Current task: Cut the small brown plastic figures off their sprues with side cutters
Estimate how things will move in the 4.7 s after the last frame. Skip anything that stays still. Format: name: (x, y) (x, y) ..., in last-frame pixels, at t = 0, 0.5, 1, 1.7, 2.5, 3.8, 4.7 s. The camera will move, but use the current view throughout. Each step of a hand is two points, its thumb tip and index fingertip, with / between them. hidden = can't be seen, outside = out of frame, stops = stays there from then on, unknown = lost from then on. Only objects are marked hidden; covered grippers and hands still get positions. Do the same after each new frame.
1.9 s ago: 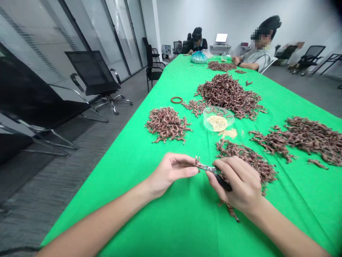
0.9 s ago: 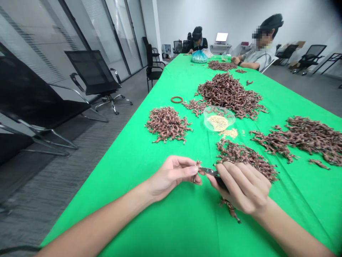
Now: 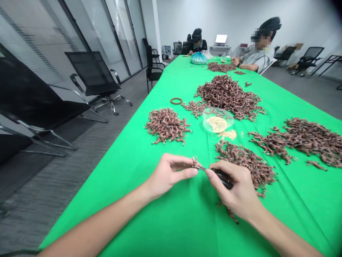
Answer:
right hand: (207, 175)/(208, 176) (204, 175)/(212, 188) (211, 177)/(211, 169) (209, 178)/(211, 170) (208, 175)/(208, 176) (209, 176)/(209, 168) (211, 178)/(211, 171)

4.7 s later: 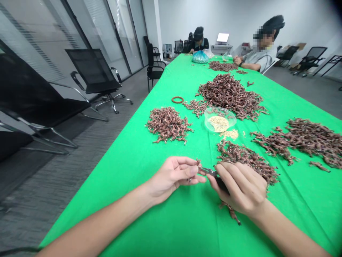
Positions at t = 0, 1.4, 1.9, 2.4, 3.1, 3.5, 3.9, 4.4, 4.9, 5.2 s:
black-handled side cutters: (218, 178) (218, 178) (220, 173) (224, 168) (238, 157) (254, 141) (244, 145) (239, 143) (236, 147) (236, 147)
small brown plastic figure: (198, 166) (195, 170) (193, 165) (187, 156) (178, 135) hidden hidden hidden hidden hidden
small brown plastic figure: hidden hidden hidden hidden hidden hidden hidden (220, 166) (210, 158) (207, 156)
left hand: (202, 170)/(200, 166) (204, 183)/(198, 168) (201, 174)/(196, 163) (195, 164)/(188, 156) (182, 140)/(179, 133) (165, 91)/(166, 92) (215, 153)/(214, 149) (225, 174)/(222, 167) (212, 162)/(214, 161) (210, 159)/(211, 158)
right hand: (213, 178)/(213, 170) (210, 177)/(211, 174) (210, 172)/(211, 171) (214, 167)/(214, 160) (229, 156)/(227, 152) (258, 146)/(239, 141) (236, 145)/(238, 136) (232, 145)/(234, 136) (233, 146)/(231, 148) (240, 146)/(234, 156)

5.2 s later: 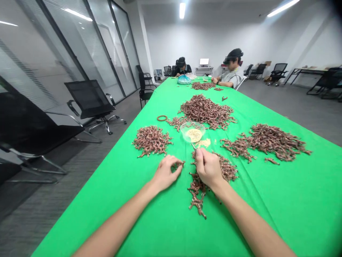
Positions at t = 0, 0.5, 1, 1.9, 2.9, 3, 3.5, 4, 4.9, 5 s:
black-handled side cutters: (196, 154) (191, 157) (191, 161) (198, 163) (189, 165) (189, 164) (187, 170) (179, 175) (178, 183) (178, 183)
small brown plastic figure: (181, 164) (175, 159) (167, 142) (164, 155) (168, 157) (166, 156) (163, 171) (161, 173) (160, 181) (160, 181)
left hand: (183, 166)/(185, 166) (178, 161)/(180, 160) (170, 145)/(171, 144) (168, 156)/(170, 156) (173, 159)/(172, 159) (171, 158)/(171, 158) (167, 172)/(165, 169) (165, 178)/(166, 171) (162, 189)/(164, 180) (163, 188)/(164, 180)
right hand: (197, 153)/(196, 161) (194, 157)/(189, 161) (193, 161)/(192, 167) (199, 164)/(195, 159) (184, 165)/(188, 171) (184, 164)/(189, 171) (183, 172)/(183, 170) (175, 178)/(176, 172) (177, 186)/(177, 176) (178, 185)/(176, 176)

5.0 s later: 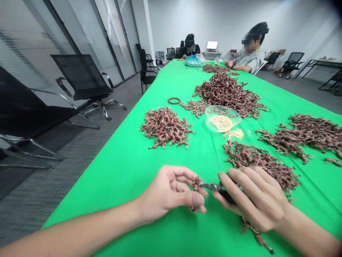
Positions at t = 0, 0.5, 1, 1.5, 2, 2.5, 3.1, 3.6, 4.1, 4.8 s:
small brown plastic figure: (196, 187) (196, 186) (197, 186) (194, 181) (195, 185) (196, 187) (189, 178) (191, 175) (194, 178) (197, 179)
left hand: (207, 203)/(200, 185) (207, 201)/(200, 186) (210, 205)/(203, 187) (205, 194)/(201, 180) (206, 205)/(201, 189) (206, 206)/(202, 191) (202, 188)/(203, 173) (197, 179)/(201, 165) (202, 188)/(207, 171) (204, 186)/(203, 176)
right hand: (217, 192)/(220, 180) (216, 192)/(220, 181) (214, 193)/(219, 183) (213, 189)/(213, 188) (215, 191)/(219, 181) (215, 193)/(219, 187) (218, 187)/(218, 178) (215, 186)/(216, 177) (212, 189)/(216, 183) (214, 189)/(216, 182)

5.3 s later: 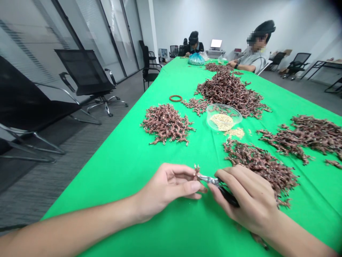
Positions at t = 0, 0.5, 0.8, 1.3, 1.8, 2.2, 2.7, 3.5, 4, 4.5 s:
left hand: (204, 186)/(204, 181) (203, 187)/(204, 184) (203, 188)/(209, 186) (204, 190)/(210, 189) (203, 191)/(210, 185) (204, 191)/(212, 190) (205, 195)/(212, 193) (203, 188)/(208, 183) (204, 190)/(211, 190) (205, 191)/(212, 194)
right hand: (212, 186)/(216, 177) (213, 188)/(217, 177) (213, 188)/(216, 178) (212, 186)/(217, 203) (214, 189)/(218, 177) (215, 189)/(220, 181) (215, 191)/(221, 184) (215, 189)/(217, 177) (212, 191)/(218, 183) (217, 190)/(219, 186)

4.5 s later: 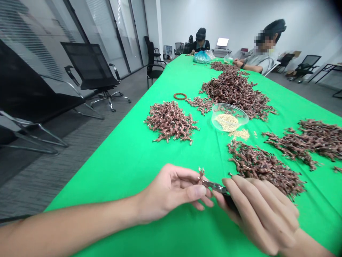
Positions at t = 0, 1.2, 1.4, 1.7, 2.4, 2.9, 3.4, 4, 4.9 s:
black-handled side cutters: (226, 192) (228, 192) (228, 190) (229, 186) (224, 186) (219, 197) (227, 191) (222, 205) (213, 204)
small brown plastic figure: (201, 177) (200, 179) (200, 177) (195, 172) (191, 169) hidden hidden hidden hidden
left hand: (212, 193)/(217, 196) (209, 196)/(214, 188) (208, 192)/(213, 185) (205, 187)/(207, 175) (202, 182)/(195, 173) (181, 108)/(176, 97) (211, 186)/(203, 187) (214, 215)/(217, 200) (201, 202)/(209, 202)
right hand: (221, 191)/(224, 187) (217, 191)/(220, 201) (215, 192)/(218, 198) (217, 189)/(218, 190) (216, 190)/(214, 177) (211, 201)/(207, 187) (220, 196)/(216, 179) (215, 211)/(211, 188) (209, 208)/(202, 185)

